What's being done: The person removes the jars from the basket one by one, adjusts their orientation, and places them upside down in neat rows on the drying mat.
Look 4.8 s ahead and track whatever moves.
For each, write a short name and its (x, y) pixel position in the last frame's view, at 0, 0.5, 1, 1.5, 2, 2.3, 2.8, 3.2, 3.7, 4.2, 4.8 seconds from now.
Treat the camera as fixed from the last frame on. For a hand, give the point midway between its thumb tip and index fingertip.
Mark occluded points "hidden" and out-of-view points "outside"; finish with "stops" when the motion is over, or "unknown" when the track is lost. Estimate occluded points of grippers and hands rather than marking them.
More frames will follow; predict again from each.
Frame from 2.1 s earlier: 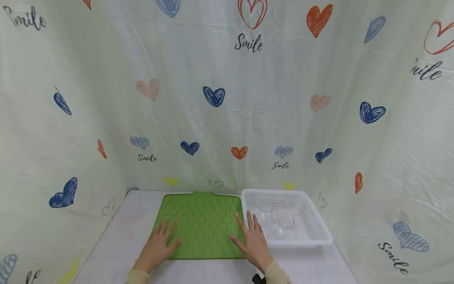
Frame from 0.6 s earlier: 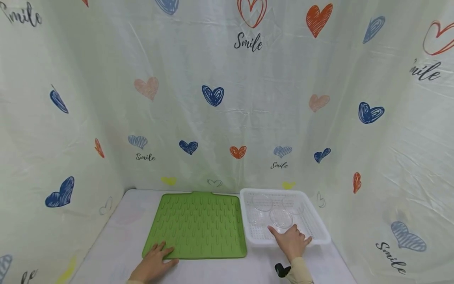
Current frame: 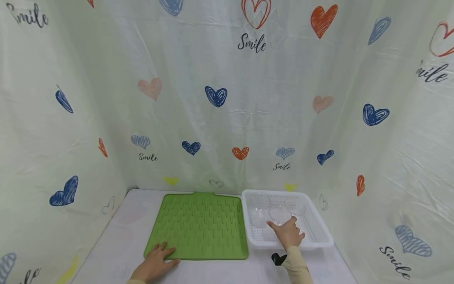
clear plastic jar: (281, 222) (282, 221) (279, 216) (268, 206) (243, 209) (236, 209) (233, 211) (232, 212) (231, 211) (231, 212) (227, 212)
left hand: (173, 259) (173, 259) (173, 258) (173, 258) (173, 256) (172, 244) (183, 209) (207, 201) (219, 210) (221, 215) (216, 214)
right hand: (279, 224) (281, 221) (280, 216) (268, 208) (238, 209) (230, 210) (224, 211) (223, 214) (222, 215) stops

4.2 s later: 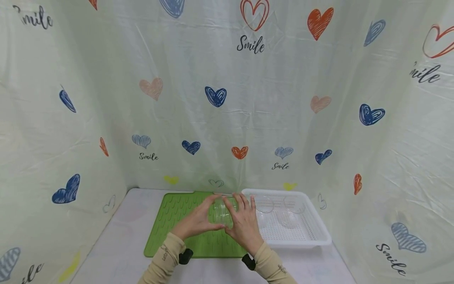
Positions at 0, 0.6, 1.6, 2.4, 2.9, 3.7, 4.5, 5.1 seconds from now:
clear plastic jar: (230, 210) (227, 209) (225, 208) (225, 209) (225, 207) (222, 204) (206, 191) (185, 183)
left hand: (220, 213) (216, 212) (212, 211) (211, 213) (199, 212) (163, 265) stops
right hand: (221, 215) (220, 214) (250, 197) (238, 206) (238, 205) (235, 200) (217, 184) (190, 179)

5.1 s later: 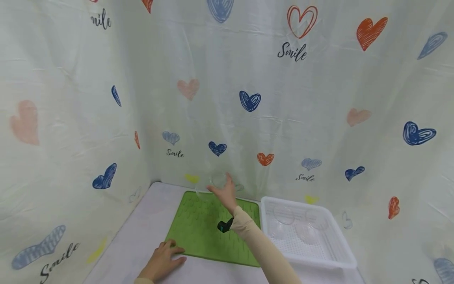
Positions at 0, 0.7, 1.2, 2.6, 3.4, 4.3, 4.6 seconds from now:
clear plastic jar: (211, 184) (202, 192) (197, 198) (198, 203) stops
right hand: (215, 180) (203, 188) (198, 194) (202, 201) (215, 192) (241, 201) (258, 210)

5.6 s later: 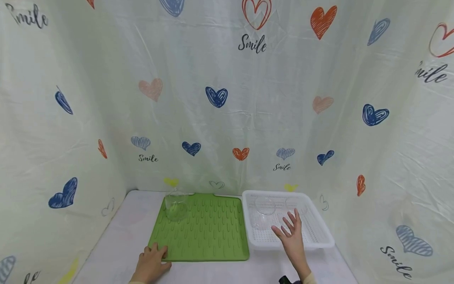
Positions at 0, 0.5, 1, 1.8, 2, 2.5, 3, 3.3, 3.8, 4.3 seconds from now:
clear plastic jar: (264, 213) (264, 213) (264, 213) (264, 213) (264, 213) (263, 210) (264, 207) (268, 203) (269, 190) (262, 187)
right hand: (285, 220) (286, 214) (276, 209) (267, 214) (265, 213) (262, 212) (265, 211) (269, 207) (271, 192) (262, 188)

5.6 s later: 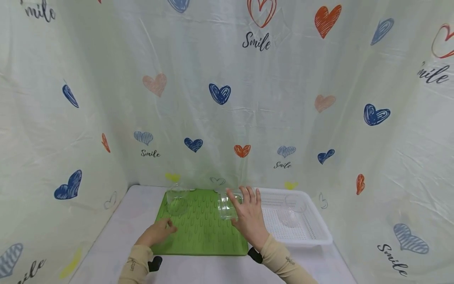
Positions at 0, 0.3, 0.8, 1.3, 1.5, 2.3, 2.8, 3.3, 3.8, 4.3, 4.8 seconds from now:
left hand: (173, 230) (195, 192) (220, 196) (223, 202) (223, 202) (218, 203) (216, 202) (213, 201) (213, 203) (209, 202) (189, 216)
right hand: (227, 207) (226, 208) (227, 207) (227, 207) (227, 206) (225, 201) (249, 184) (249, 186) (241, 194) stops

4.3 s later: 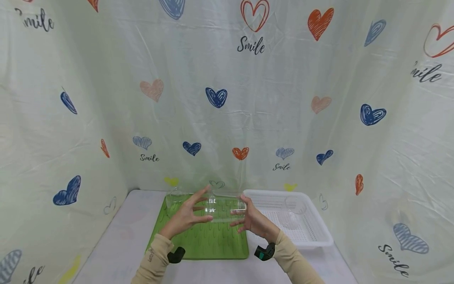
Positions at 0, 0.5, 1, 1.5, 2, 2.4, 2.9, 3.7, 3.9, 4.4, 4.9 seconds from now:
clear plastic jar: (226, 207) (228, 204) (224, 199) (217, 189) (208, 192) (206, 197) (203, 202) stops
left hand: (207, 204) (188, 220) (170, 261) (170, 262) (170, 262) (170, 263) (170, 263) (169, 263) (169, 262) stops
right hand: (238, 198) (240, 195) (236, 189) (220, 182) (207, 189) (201, 194) (198, 199) (195, 203) (194, 202) (199, 196) (209, 198)

